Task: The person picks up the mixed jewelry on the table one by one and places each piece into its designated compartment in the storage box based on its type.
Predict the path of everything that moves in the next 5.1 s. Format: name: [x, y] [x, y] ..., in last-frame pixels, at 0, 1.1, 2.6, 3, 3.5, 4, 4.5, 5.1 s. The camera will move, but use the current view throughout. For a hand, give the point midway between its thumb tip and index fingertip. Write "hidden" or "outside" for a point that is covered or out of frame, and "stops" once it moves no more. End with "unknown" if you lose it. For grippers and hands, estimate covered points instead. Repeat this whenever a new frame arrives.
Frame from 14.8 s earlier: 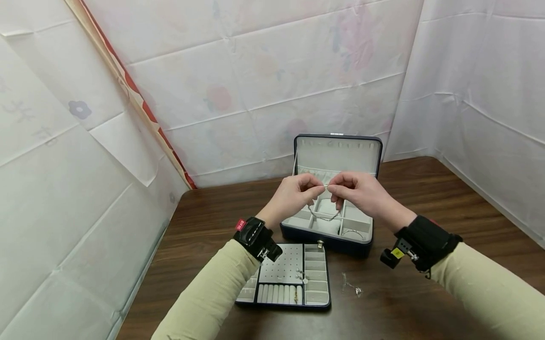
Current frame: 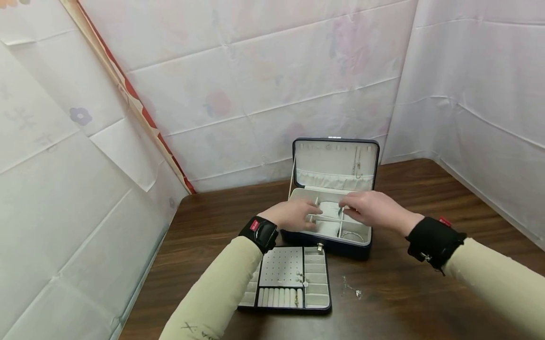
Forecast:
thin silver chain necklace with pendant: [351, 288] hidden [346, 291] [353, 288] [346, 271] [342, 254] [332, 245] [332, 241]

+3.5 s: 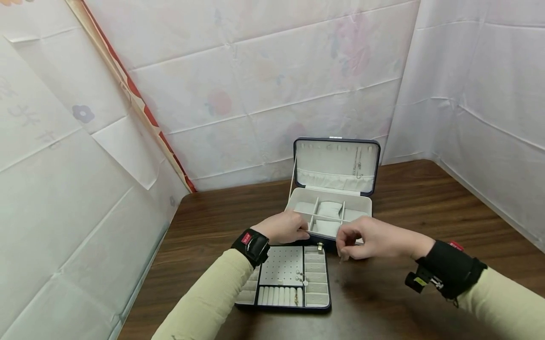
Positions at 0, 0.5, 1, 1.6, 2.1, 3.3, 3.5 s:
thin silver chain necklace with pendant: [346, 270] [342, 253] [332, 245] [333, 240] [332, 238] [328, 216] [329, 216]
left hand: [299, 238] [325, 235] [330, 242] [324, 230] [321, 217] [293, 195] [294, 199]
right hand: [337, 254] [331, 233] [328, 222] [331, 220] [329, 217] [349, 213] [351, 206]

